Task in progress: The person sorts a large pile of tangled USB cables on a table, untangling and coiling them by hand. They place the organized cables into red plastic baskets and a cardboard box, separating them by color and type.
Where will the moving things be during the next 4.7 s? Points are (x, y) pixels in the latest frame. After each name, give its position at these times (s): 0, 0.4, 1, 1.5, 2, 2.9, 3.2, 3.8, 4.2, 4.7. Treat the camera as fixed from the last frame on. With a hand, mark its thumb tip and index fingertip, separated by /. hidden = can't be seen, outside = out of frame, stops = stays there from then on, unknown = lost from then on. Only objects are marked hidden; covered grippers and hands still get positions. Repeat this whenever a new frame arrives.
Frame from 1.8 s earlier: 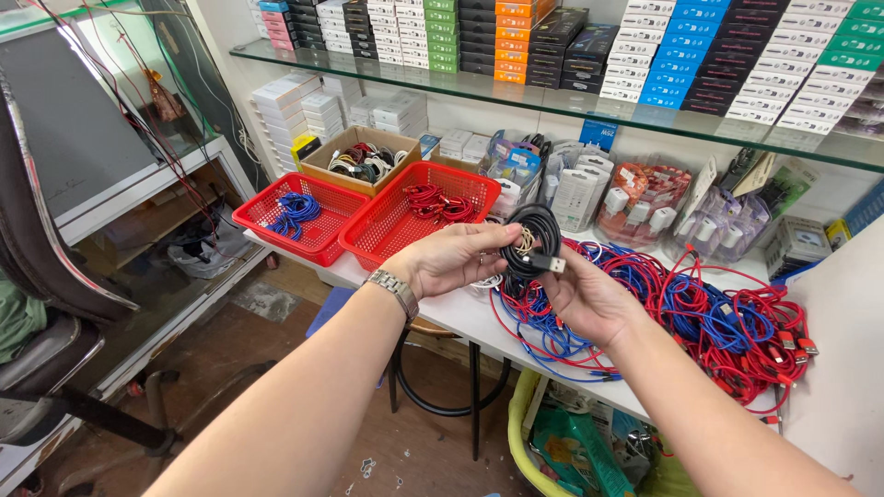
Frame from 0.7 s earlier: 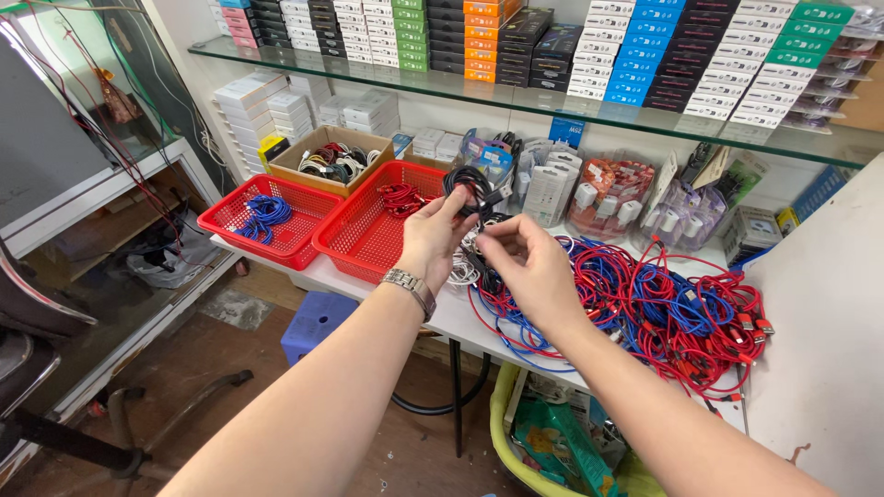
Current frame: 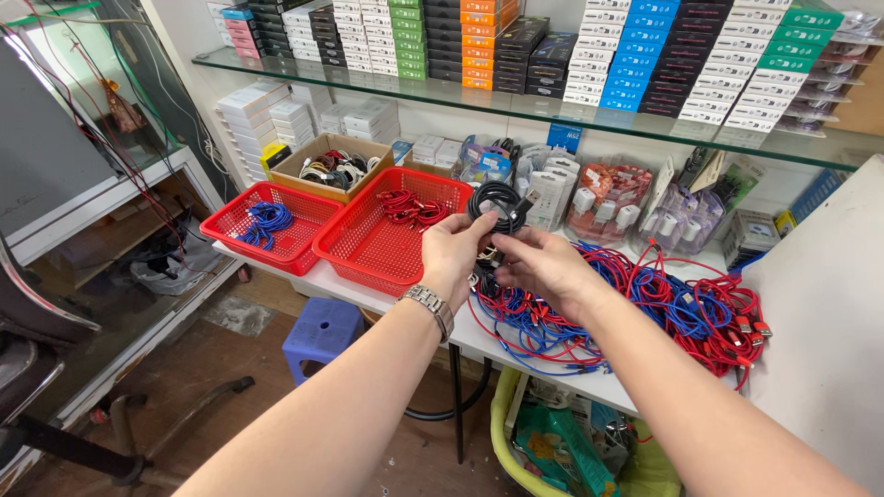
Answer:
coiled black USB cable: (497, 208) (496, 242) (464, 265) (460, 263) (460, 260) (342, 236) (317, 221) (320, 192) (338, 164) (361, 202)
left hand: (493, 214)/(488, 222) (498, 248)/(490, 242) (448, 276)/(438, 261) (455, 247)/(455, 263) (454, 253)/(461, 262) (345, 230)/(352, 238) (315, 205)/(321, 216) (320, 183)/(327, 185) (328, 154)/(337, 153) (355, 208)/(355, 207)
right hand: (499, 240)/(499, 246) (512, 260)/(506, 247) (479, 253)/(481, 234) (481, 245)/(478, 242) (506, 222)/(504, 219) (347, 227)/(349, 233) (320, 211)/(320, 215) (327, 186)/(327, 189) (342, 161)/(347, 156) (354, 199)/(360, 193)

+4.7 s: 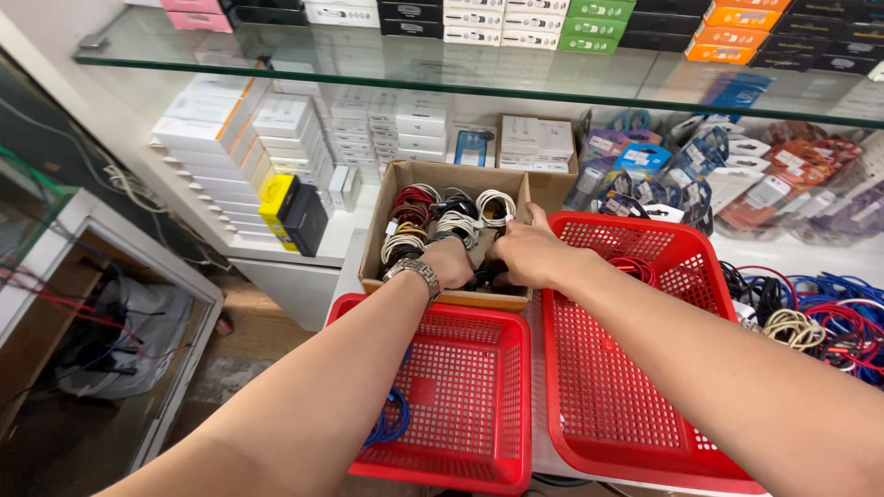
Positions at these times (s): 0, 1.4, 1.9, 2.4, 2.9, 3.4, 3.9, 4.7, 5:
short thin black cable: hidden hidden hidden hidden (878, 297) outside outside (830, 344) (820, 394)
left hand: (464, 273)/(455, 267) (771, 293)/(769, 303) outside (869, 298)/(857, 300) (833, 273)/(862, 322) outside outside (798, 338)/(804, 332) (797, 383)/(801, 386)
right hand: (502, 285)/(501, 269) (775, 325)/(763, 319) outside outside outside outside outside outside (866, 352)/(841, 318)

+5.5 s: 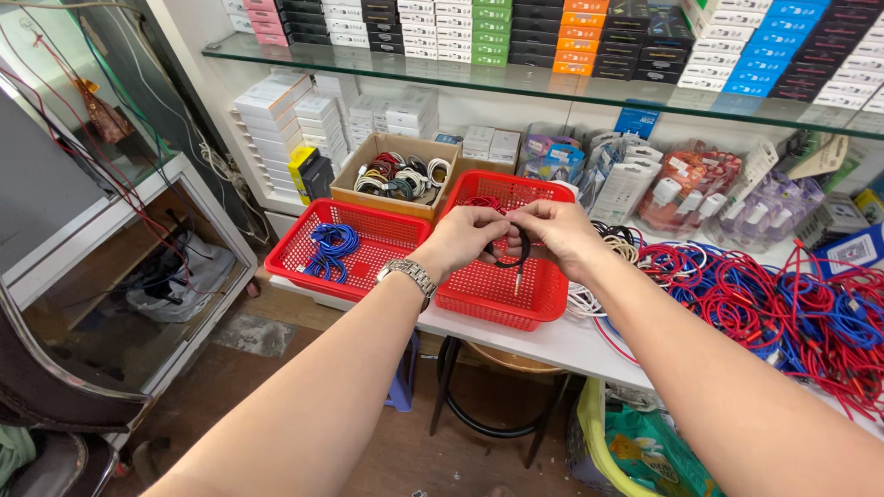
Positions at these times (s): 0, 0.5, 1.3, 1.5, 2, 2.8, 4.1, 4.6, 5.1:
short thin black cable: (510, 246) (501, 213) (472, 159) (457, 151) (430, 174) hidden hidden hidden hidden
red multi-head USB cable: hidden hidden hidden hidden hidden hidden hidden (675, 258) (708, 210)
left hand: (505, 223)/(513, 230) (472, 198)/(476, 198) (461, 143)/(464, 136) (444, 142)/(448, 133) (418, 174)/(420, 180) (447, 172)/(452, 179) (665, 242)/(667, 228) (650, 222)/(662, 223) (687, 213)/(677, 220)
right hand: (514, 214)/(510, 218) (510, 201)/(499, 197) (492, 156)/(481, 157) (468, 155)/(463, 148) (439, 173)/(445, 165) (464, 163)/(465, 169) (739, 294)/(730, 293) (678, 257)/(703, 254) (728, 193)/(722, 195)

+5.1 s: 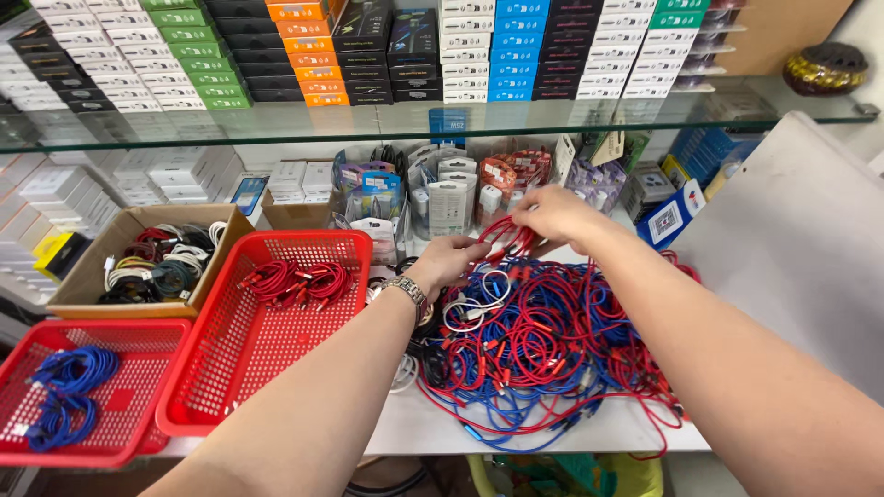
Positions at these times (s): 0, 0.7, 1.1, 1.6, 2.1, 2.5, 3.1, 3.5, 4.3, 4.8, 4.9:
red multi-head USB cable: (507, 236) (596, 214) (519, 291) (544, 291) (608, 246) (605, 247) (503, 294) (440, 314) (443, 310) (486, 261) (490, 248)
left hand: (487, 243)/(487, 247) (469, 255)/(470, 261) (477, 180)/(484, 189) (465, 197)/(476, 214) (464, 224)/(495, 236) (592, 383)/(561, 410) (490, 285)/(493, 282) (444, 266)/(449, 267) (442, 279)/(438, 295) (457, 262)/(469, 278) (460, 251)/(481, 258)
right hand: (517, 219)/(515, 219) (610, 182)/(589, 180) (508, 285)/(500, 286) (534, 255)/(523, 268) (630, 214)/(601, 203) (614, 211)/(580, 205) (532, 220)/(514, 238) (477, 299)/(449, 278) (475, 297)/(461, 302) (571, 241)/(568, 250) (576, 246)/(570, 253)

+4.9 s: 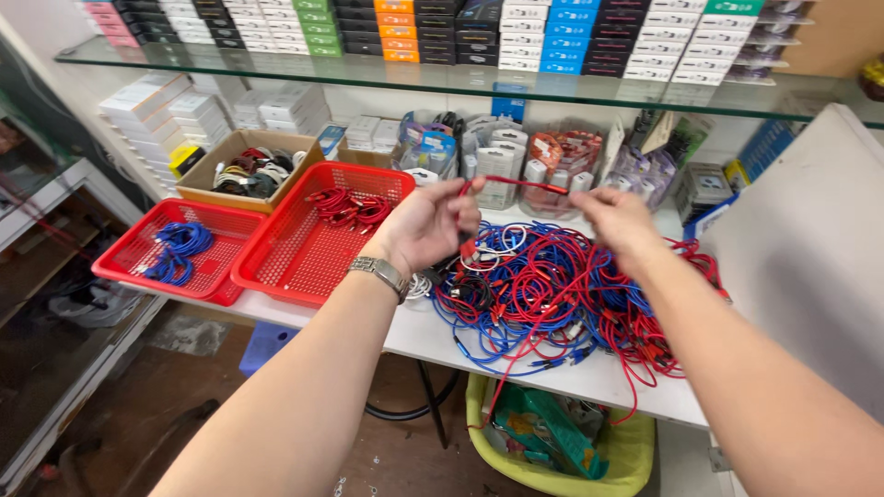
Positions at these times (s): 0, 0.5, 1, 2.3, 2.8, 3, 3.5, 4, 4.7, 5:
red multi-head USB cable: (492, 186) (510, 191) (501, 207) (533, 205) (494, 200) (508, 219) (498, 189) (515, 210) (477, 228) (522, 186)
left hand: (461, 178)/(476, 185) (502, 150)/(515, 151) (515, 172)/(527, 180) (548, 176)/(564, 204) (506, 173)/(524, 187) (516, 190)/(526, 227) (496, 150)/(521, 157) (528, 177)/(525, 204) (488, 202)/(486, 235) (509, 150)/(511, 165)
right hand: (574, 201)/(568, 208) (521, 263)/(507, 279) (537, 265)/(520, 276) (606, 163)/(591, 171) (519, 234)/(502, 248) (585, 169)/(566, 178) (502, 247)/(481, 261) (570, 180)/(567, 191) (537, 187)/(522, 201) (551, 194)/(542, 206)

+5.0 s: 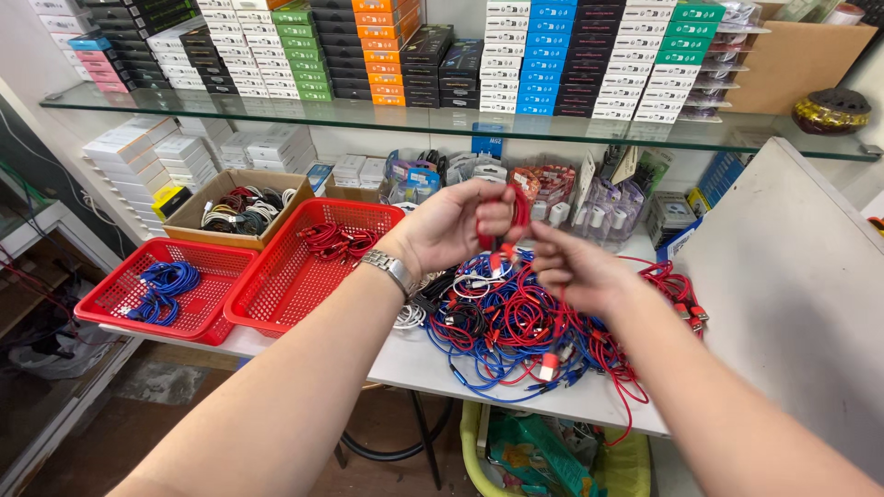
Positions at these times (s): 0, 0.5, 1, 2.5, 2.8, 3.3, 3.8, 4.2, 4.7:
red multi-head USB cable: (511, 215) (483, 239) (503, 242) (486, 222) (454, 232) (434, 256) (382, 247) (330, 274) (327, 282)
left hand: (499, 182)/(501, 197) (489, 237)/(489, 251) (490, 216)/(502, 227) (471, 221)/(467, 222) (438, 233)/(422, 230) (435, 262)/(418, 247) (372, 248)/(369, 245) (317, 280)/(322, 276) (320, 290)/(320, 292)
right hand: (537, 222)/(529, 234) (498, 251)/(497, 250) (520, 229)/(513, 231) (506, 248)/(493, 246) (489, 256)/(473, 255) (454, 250)/(448, 254) (396, 245)/(406, 232) (337, 272)/(344, 261) (329, 277)/(339, 263)

